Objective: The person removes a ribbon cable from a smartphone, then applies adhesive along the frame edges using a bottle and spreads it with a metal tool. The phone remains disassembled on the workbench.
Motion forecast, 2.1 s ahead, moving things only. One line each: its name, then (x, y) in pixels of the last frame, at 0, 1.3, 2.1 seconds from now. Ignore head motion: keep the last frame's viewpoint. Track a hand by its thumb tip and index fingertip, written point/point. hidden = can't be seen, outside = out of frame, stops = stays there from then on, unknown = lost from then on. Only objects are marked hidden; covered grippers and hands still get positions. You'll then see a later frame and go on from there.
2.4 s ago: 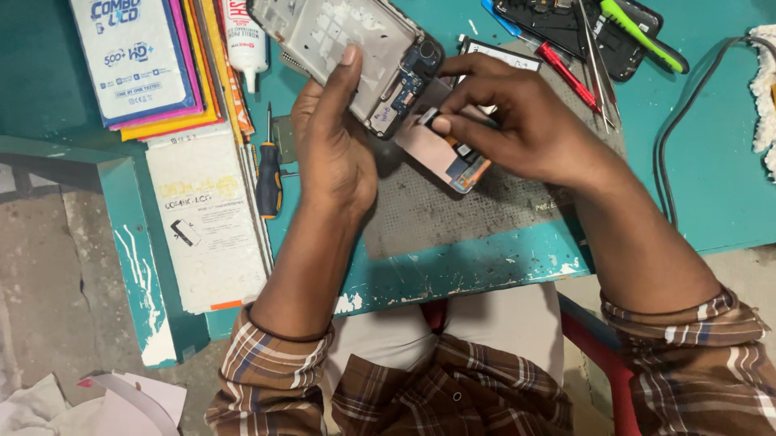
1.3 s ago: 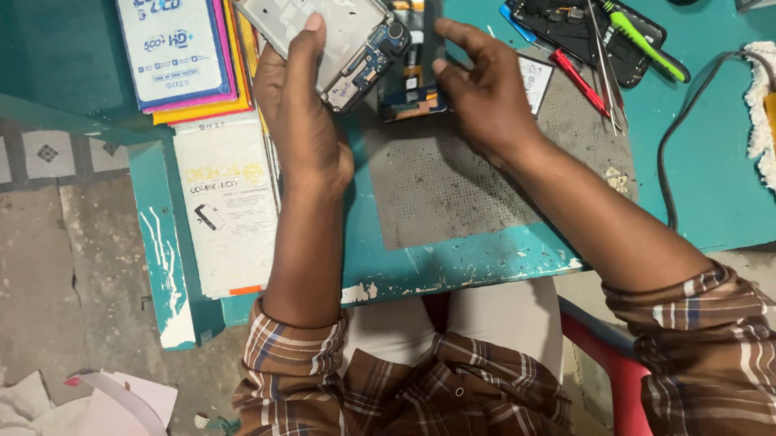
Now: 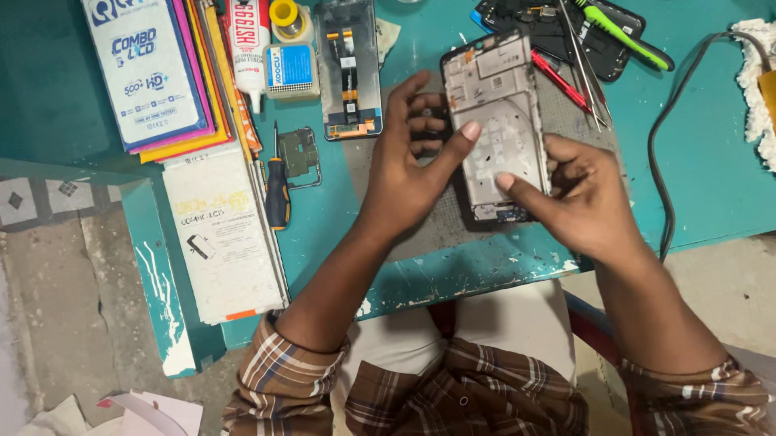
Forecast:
smartphone frame: (495, 127) (420, 146) (435, 153)
left hand: (476, 133)/(427, 67) (358, 120)/(396, 48) (488, 256)/(442, 107)
right hand: (502, 181)/(499, 159) (475, 200)/(462, 173) (478, 218)/(453, 199)

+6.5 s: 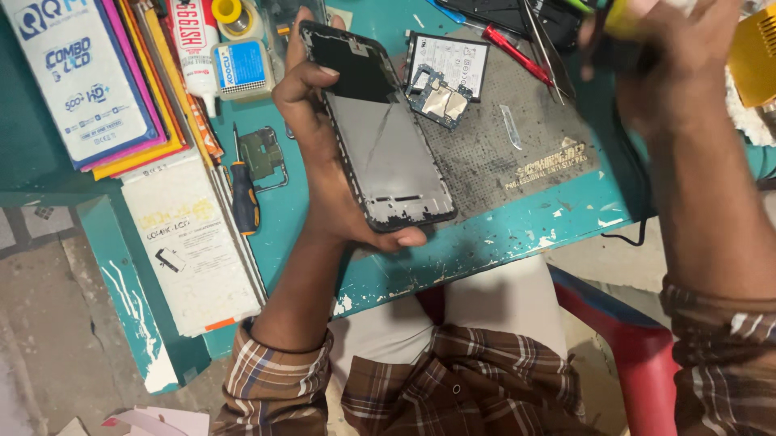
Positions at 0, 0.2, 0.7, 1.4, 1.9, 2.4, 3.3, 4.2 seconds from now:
smartphone frame: (378, 127) (378, 127) (378, 130) (378, 131) (377, 133) (380, 136) (388, 148) (386, 157)
dark bottle with white label: hidden (596, 84) (557, 152) (574, 170) (583, 172) (578, 167) (570, 162) (558, 131)
left hand: (422, 233)/(330, 79) (421, 236)/(327, 80) (428, 239)/(331, 85) (429, 239)/(332, 87) (428, 242)/(332, 88) (423, 254)/(333, 86) (405, 269)/(343, 104) (414, 230)/(341, 103)

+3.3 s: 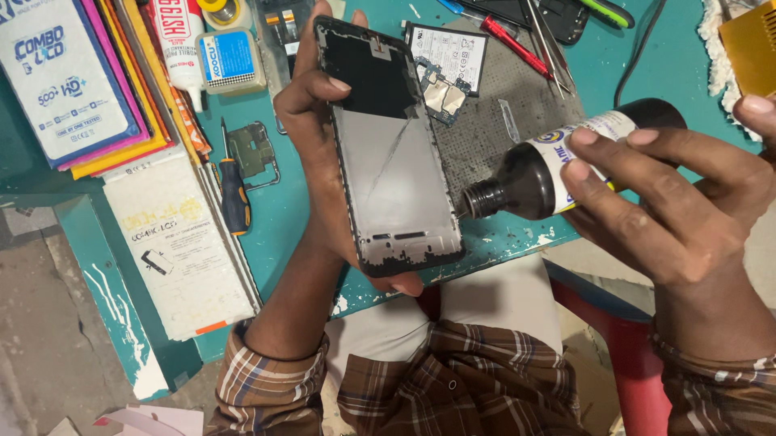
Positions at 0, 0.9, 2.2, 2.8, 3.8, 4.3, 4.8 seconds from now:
smartphone frame: (388, 145) (387, 155) (388, 160) (392, 169) (397, 182) (371, 155) (348, 127)
dark bottle with white label: (576, 160) (565, 128) (559, 96) (550, 80) (555, 45) hidden hidden
left hand: (407, 271)/(341, 99) (417, 232)/(339, 98) (406, 145)/(344, 101) (418, 132)/(350, 103) (350, 117)/(368, 31) (360, 129)/(322, 88) (385, 242)/(299, 82)
right hand: (578, 168)/(566, 165) (570, 126)/(549, 133) (557, 94)/(544, 97) (543, 99)/(544, 70) (570, 87)/(584, 56) unknown

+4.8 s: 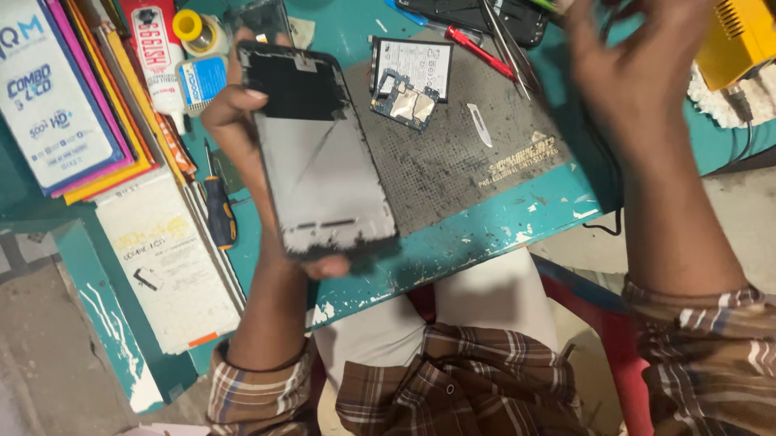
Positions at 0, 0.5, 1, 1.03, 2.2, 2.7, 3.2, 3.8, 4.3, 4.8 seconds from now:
smartphone frame: (315, 151) (359, 195) (353, 179) (349, 175) (361, 192) (359, 192) (361, 191) (362, 192) stops
metal tweezers: (509, 48) (529, 55) hidden hidden (453, 193) (464, 193) (466, 193) (470, 195) (448, 133) (439, 128)
left hand: (356, 256)/(269, 112) (416, 263)/(336, 166) (417, 243)/(333, 156) (417, 237)/(330, 155) (411, 275)/(361, 162) (415, 271)/(358, 164) (415, 273)/(337, 146) stops

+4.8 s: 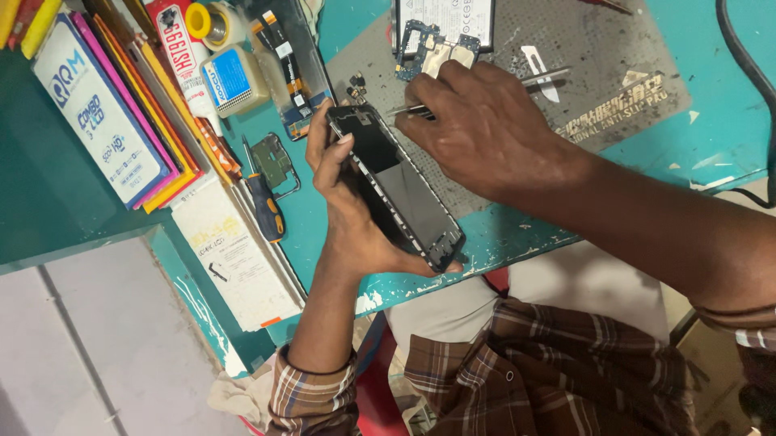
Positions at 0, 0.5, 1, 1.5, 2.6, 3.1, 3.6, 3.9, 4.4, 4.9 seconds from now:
metal tweezers: (477, 93) (476, 94) (479, 102) (482, 108) (466, 89) (464, 89) (464, 89) (469, 93) (472, 102) (476, 107)
right hand: (431, 133)/(412, 117) (431, 136)/(411, 122) (433, 142)/(414, 123) (434, 146)/(414, 129) (418, 122)/(404, 109) (417, 118)/(398, 104) (414, 120)/(399, 106) (418, 129)/(404, 114) (423, 136)/(406, 118) (424, 138)/(407, 121)

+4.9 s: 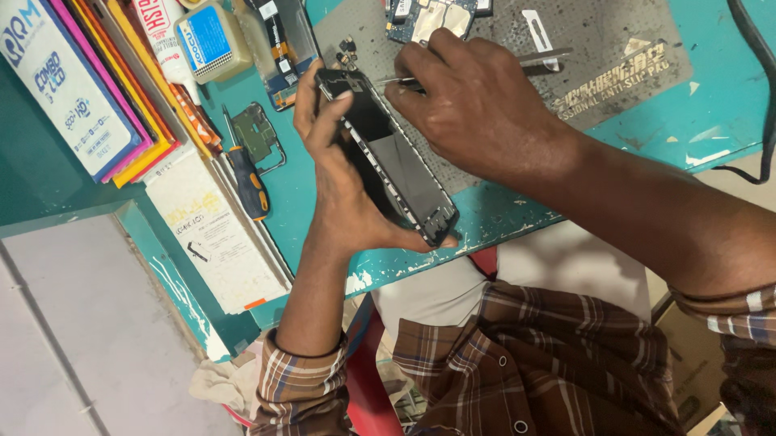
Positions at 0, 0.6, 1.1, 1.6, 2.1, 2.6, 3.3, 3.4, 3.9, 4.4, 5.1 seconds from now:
metal tweezers: (473, 68) (482, 95) (497, 106) (500, 123) (505, 139) (511, 149) (525, 166) (530, 168) (536, 188) (545, 205) (545, 203)
right hand: (418, 102)/(400, 83) (435, 126)/(410, 104) (442, 141)/(417, 118) (450, 152)/(425, 129) (460, 168)/(434, 145) (462, 172)/(441, 151) (472, 190)/(451, 166) (475, 196)/(454, 171) (482, 214)/(462, 186) (488, 228)/(467, 196) (484, 221)/(462, 191)

